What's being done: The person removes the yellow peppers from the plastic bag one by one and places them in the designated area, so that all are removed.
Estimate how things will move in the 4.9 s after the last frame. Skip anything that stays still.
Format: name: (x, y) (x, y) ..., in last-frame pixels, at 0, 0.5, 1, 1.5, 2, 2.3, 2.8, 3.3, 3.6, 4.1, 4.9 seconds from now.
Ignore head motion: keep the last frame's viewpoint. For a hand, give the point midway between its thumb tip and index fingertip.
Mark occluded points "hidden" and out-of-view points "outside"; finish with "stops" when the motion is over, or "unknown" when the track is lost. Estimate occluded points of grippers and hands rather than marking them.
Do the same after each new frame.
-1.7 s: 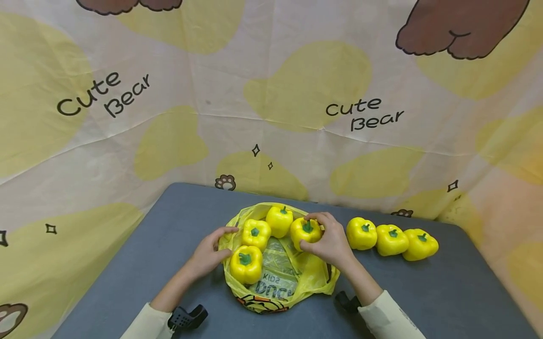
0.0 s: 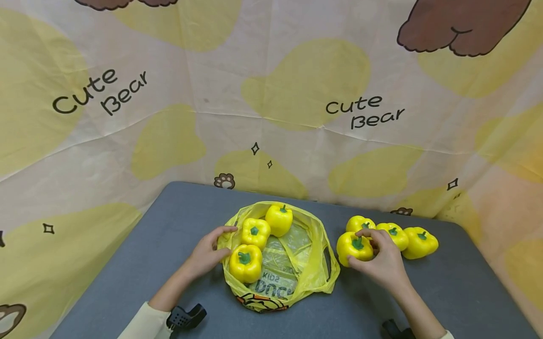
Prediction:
right hand: (350, 248) (348, 253) (345, 254) (345, 253) (348, 242) (342, 238) (325, 231) (301, 225) (288, 222) (278, 218) (276, 216)

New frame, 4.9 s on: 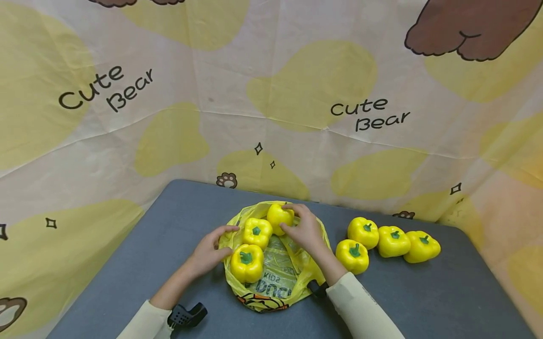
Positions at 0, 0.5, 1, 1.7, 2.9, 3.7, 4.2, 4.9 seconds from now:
yellow bell pepper: (280, 218) (279, 218) (280, 219) (284, 221) (307, 228) (350, 230) (384, 239) (392, 255)
right hand: (278, 216) (277, 217) (277, 217) (283, 220) (310, 229) (354, 234) (388, 244) (395, 261)

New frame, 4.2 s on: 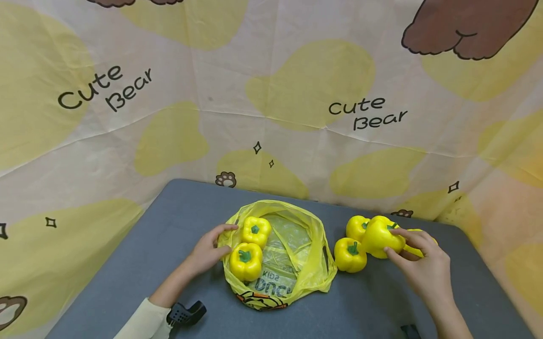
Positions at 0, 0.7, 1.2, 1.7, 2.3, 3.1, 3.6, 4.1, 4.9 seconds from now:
yellow bell pepper: (382, 237) (390, 253) (385, 258) (383, 262) stops
right hand: (385, 242) (392, 258) (388, 264) (384, 269) (384, 269) (384, 269) (385, 264) (374, 249) (327, 230)

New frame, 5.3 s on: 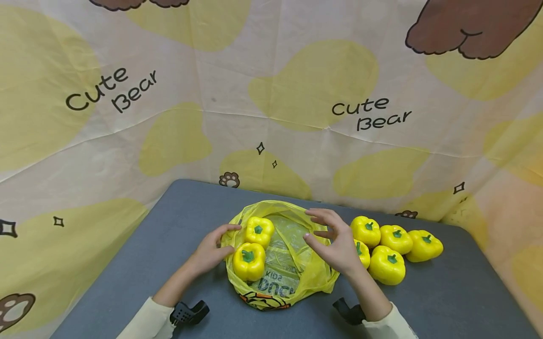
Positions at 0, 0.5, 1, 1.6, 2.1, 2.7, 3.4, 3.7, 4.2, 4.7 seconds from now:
yellow bell pepper: (259, 231) (259, 231) (259, 231) (258, 231) (259, 230) (263, 230) (282, 228) (292, 226) (319, 225) (352, 225)
right hand: (303, 226) (276, 222) (261, 224) (257, 226) (255, 226) (259, 225) (279, 222) (290, 221) (319, 220) (353, 220)

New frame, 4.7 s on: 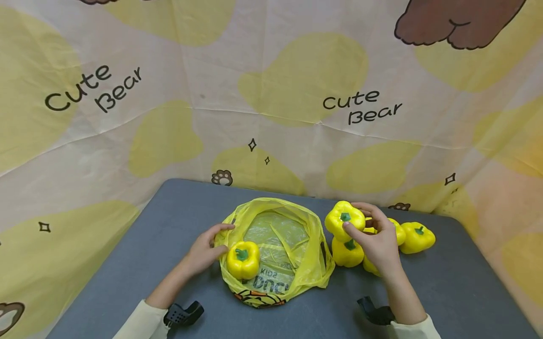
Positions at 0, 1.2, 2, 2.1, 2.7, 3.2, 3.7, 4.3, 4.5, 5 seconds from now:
yellow bell pepper: (345, 220) (403, 231) (423, 243) (425, 246) (425, 254) (421, 258) (416, 262) stops
right hand: (346, 215) (408, 223) (427, 236) (429, 239) (430, 247) (425, 252) (421, 256) (421, 257) (421, 256) (427, 254)

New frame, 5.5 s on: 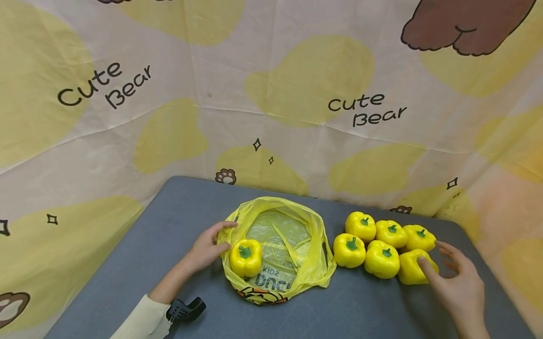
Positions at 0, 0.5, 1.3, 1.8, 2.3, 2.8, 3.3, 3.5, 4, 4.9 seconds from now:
yellow bell pepper: (246, 257) (246, 257) (246, 257) (246, 257) (246, 257) (246, 257) (246, 257) (246, 257) (248, 258) (293, 251)
right hand: (428, 251) (403, 242) (349, 226) (309, 228) (267, 238) (246, 251) (241, 255) (239, 257) (242, 258) (291, 251)

